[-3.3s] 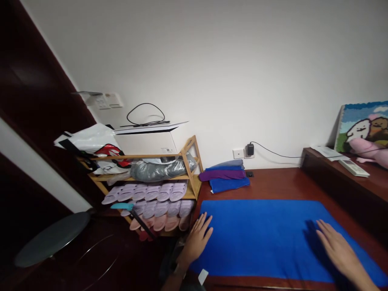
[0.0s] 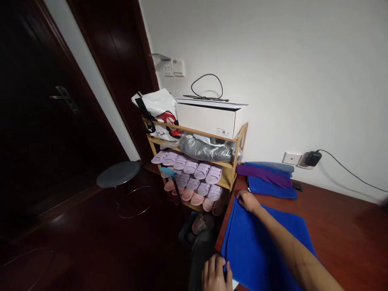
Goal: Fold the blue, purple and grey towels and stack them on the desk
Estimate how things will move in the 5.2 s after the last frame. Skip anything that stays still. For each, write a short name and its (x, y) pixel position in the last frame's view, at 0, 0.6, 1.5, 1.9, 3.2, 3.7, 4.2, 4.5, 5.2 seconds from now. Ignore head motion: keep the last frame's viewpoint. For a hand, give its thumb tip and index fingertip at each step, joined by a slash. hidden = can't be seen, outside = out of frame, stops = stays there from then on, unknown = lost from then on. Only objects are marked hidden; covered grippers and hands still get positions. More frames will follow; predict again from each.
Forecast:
blue towel with white tag: (266, 247) (287, 263) outside outside (301, 255) stops
left hand: (223, 262)/(226, 266) (232, 247)/(229, 249) outside outside (250, 257)/(253, 263) (268, 250)/(274, 253) (319, 230)/(313, 218) (265, 208)/(261, 197) (298, 222)/(295, 210)
right hand: (241, 201)/(237, 200) (291, 199)/(289, 198) unknown

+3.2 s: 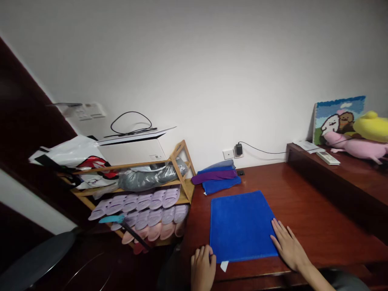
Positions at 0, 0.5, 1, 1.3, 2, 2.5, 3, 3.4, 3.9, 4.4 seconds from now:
left hand: (208, 254)/(213, 257) (218, 239)/(223, 237) (254, 201)/(251, 194) (219, 205)/(216, 198) (240, 203)/(238, 195) (220, 207)/(217, 199) (216, 209)/(214, 200) (257, 212)/(254, 202) (216, 221)/(213, 211) (216, 220)/(214, 209)
right hand: (271, 239)/(270, 224) (257, 199)/(258, 191) (258, 201)/(260, 193) (257, 201)/(260, 193) (258, 203)/(260, 195) (259, 203)/(260, 195) (264, 213)/(265, 203) (264, 213)/(263, 204) (264, 213)/(263, 203) (270, 228)/(269, 215)

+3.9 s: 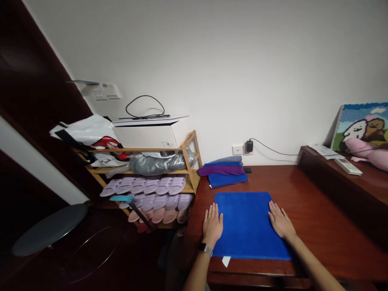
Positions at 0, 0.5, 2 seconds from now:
left hand: (220, 213)/(217, 203) (220, 213)/(219, 202) (273, 234)/(269, 219)
right hand: (269, 212)/(268, 203) (274, 227)/(274, 215) (276, 238)/(275, 224)

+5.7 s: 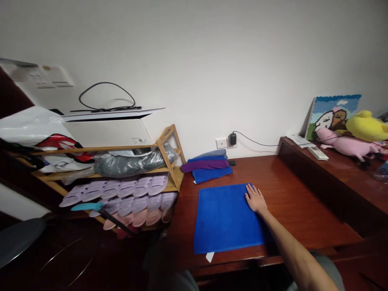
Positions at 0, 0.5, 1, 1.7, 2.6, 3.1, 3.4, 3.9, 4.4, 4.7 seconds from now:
right hand: (246, 194)/(247, 185) (246, 193)/(247, 185) (246, 193)/(247, 186) (247, 191)/(246, 184) (247, 193)/(248, 186) (248, 193)/(249, 185) (247, 193)/(249, 186) (248, 196)/(249, 188) (248, 196)/(249, 188) (250, 202)/(251, 193)

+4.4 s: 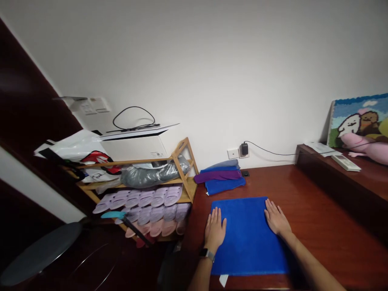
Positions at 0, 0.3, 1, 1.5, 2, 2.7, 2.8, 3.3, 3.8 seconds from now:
left hand: (226, 218)/(223, 207) (225, 218)/(221, 207) (254, 223)/(250, 212) (223, 229)/(217, 216) (267, 234)/(261, 218) (221, 238)/(216, 223) (221, 237)/(217, 222) (264, 243)/(259, 225) (219, 247)/(215, 229)
right hand: (265, 210)/(266, 201) (267, 216)/(268, 206) (268, 221)/(268, 210) (273, 232)/(272, 218) (273, 233)/(273, 220) (277, 245)/(277, 229) stops

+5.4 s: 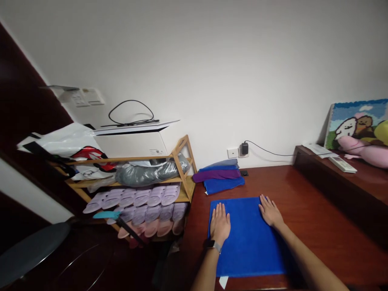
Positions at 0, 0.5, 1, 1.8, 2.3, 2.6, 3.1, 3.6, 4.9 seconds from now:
left hand: (227, 214)/(224, 204) (226, 214)/(224, 204) (254, 209)/(251, 199) (218, 207)/(215, 199) (239, 207)/(236, 196) (254, 212)/(250, 202) (225, 211)/(222, 200) (242, 213)/(240, 203) (242, 223)/(239, 211)
right hand: (260, 205)/(260, 196) (262, 204)/(262, 197) (262, 206)/(262, 197) (263, 208)/(263, 199) (264, 209)/(263, 200) (264, 210)/(264, 201) (264, 214)/(264, 204) (266, 218)/(267, 208) (270, 227)/(270, 215)

